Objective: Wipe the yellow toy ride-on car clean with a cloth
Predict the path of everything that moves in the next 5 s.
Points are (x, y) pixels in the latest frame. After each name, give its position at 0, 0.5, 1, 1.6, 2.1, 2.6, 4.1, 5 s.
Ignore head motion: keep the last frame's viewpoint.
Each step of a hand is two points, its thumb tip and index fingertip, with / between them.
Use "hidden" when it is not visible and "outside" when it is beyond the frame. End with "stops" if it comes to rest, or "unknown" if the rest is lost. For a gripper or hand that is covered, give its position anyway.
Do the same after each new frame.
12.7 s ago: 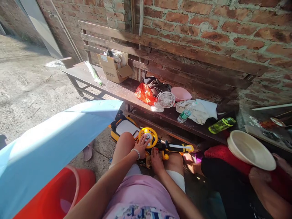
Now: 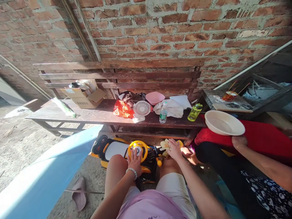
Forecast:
pale yellow cloth: (165, 145) (172, 150) (165, 157) (170, 144) (161, 149) (167, 148) (187, 151) (167, 144)
right hand: (170, 150)/(167, 143) (173, 154)/(174, 149) (165, 164)/(162, 161) (173, 147)/(170, 143) (163, 151)/(163, 148) (169, 141)/(169, 138) (182, 149)/(186, 146) (165, 148)/(166, 144)

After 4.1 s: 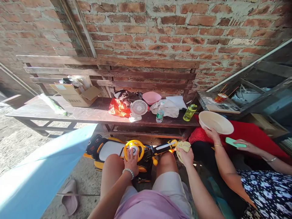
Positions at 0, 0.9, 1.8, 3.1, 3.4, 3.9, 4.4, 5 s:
pale yellow cloth: (182, 150) (163, 143) (164, 141) (172, 142) (180, 161) (166, 145) (159, 153) (155, 148)
right hand: (177, 148)/(181, 144) (162, 146)/(162, 143) (165, 145)/(164, 142) (172, 150)/(171, 142) (180, 160)/(179, 158) (165, 146)/(164, 143) (158, 145)/(158, 145) (150, 145)/(152, 145)

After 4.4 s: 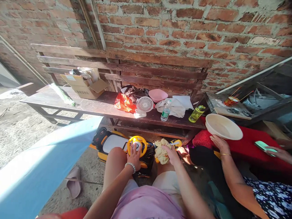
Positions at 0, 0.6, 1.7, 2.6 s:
pale yellow cloth: (162, 151) (157, 145) (159, 141) hidden
right hand: (162, 143)/(161, 143) (152, 142)/(154, 142) (160, 145)/(159, 143) unknown

